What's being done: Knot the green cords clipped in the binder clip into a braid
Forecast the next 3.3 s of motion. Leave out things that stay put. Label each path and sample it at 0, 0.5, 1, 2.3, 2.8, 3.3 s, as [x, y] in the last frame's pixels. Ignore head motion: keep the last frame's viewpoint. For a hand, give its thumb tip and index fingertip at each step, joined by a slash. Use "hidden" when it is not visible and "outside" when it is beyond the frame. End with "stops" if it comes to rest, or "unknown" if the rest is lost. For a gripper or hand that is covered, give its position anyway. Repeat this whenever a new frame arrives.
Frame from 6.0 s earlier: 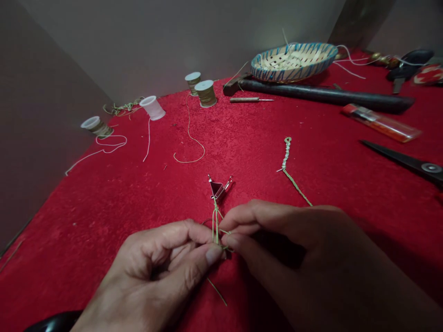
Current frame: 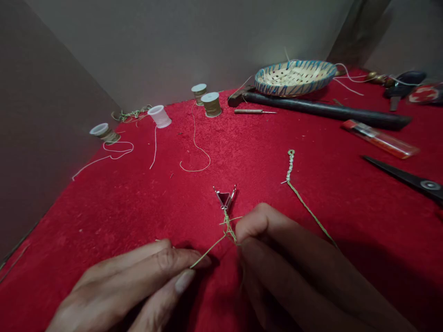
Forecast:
bunch of green cords: [229, 231] [229, 233] [235, 241] [226, 238] [222, 235] [222, 232]
right hand: [245, 253]/[235, 268] [246, 256]/[247, 304] [243, 253]/[235, 277] [257, 274]/[248, 300] [262, 236]/[249, 257] unknown

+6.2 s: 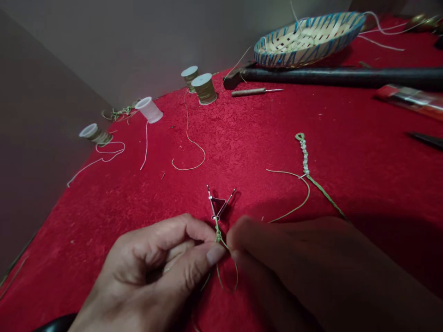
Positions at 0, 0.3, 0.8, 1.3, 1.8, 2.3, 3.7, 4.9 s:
bunch of green cords: [220, 240] [221, 237] [220, 242] [222, 241] [223, 241] [224, 242] [217, 246] [212, 246]
left hand: [216, 245]/[212, 266] [223, 240]/[217, 255] [225, 258]/[218, 263] [218, 259]/[216, 259] [202, 250]/[209, 267] [214, 244]/[208, 262] [233, 260]/[206, 284] [226, 219]/[230, 221]
right hand: [246, 251]/[227, 259] [222, 256]/[216, 242] [266, 249]/[249, 292] [247, 252]/[236, 260] [247, 256]/[239, 263] [228, 248]/[231, 248] [237, 277]/[227, 289] [273, 289]/[258, 255]

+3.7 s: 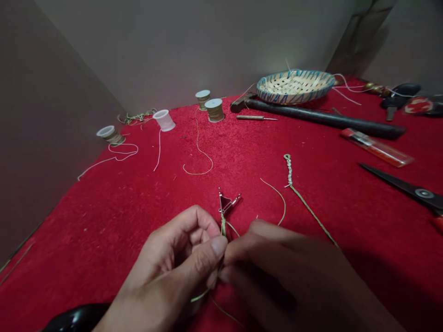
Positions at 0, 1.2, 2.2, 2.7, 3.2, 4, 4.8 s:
left hand: [241, 232]/[216, 257] [234, 210]/[233, 216] [251, 246]/[223, 250] [247, 249]/[223, 250] [236, 233]/[228, 245] [240, 216]/[234, 226] [237, 233]/[224, 243]
right hand: [237, 258]/[228, 268] [264, 265]/[255, 240] [279, 209]/[279, 233] [307, 220]/[310, 240] [244, 245]/[241, 282] [242, 245]/[234, 276] [231, 231]/[222, 234]

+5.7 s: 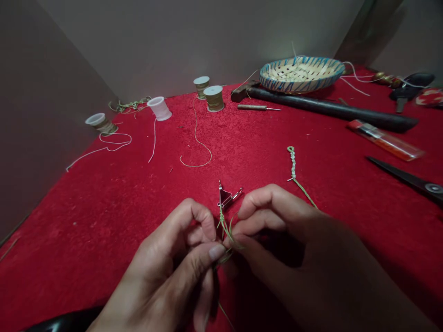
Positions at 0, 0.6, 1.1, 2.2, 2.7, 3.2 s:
left hand: [240, 233]/[217, 251] [249, 245]/[217, 234] [251, 239]/[228, 251] [242, 252]/[215, 227] unknown
right hand: [233, 229]/[224, 228] [236, 236]/[220, 233] [242, 235]/[228, 235] [255, 232]/[236, 248] [228, 223]/[228, 222] [226, 223]/[219, 216]

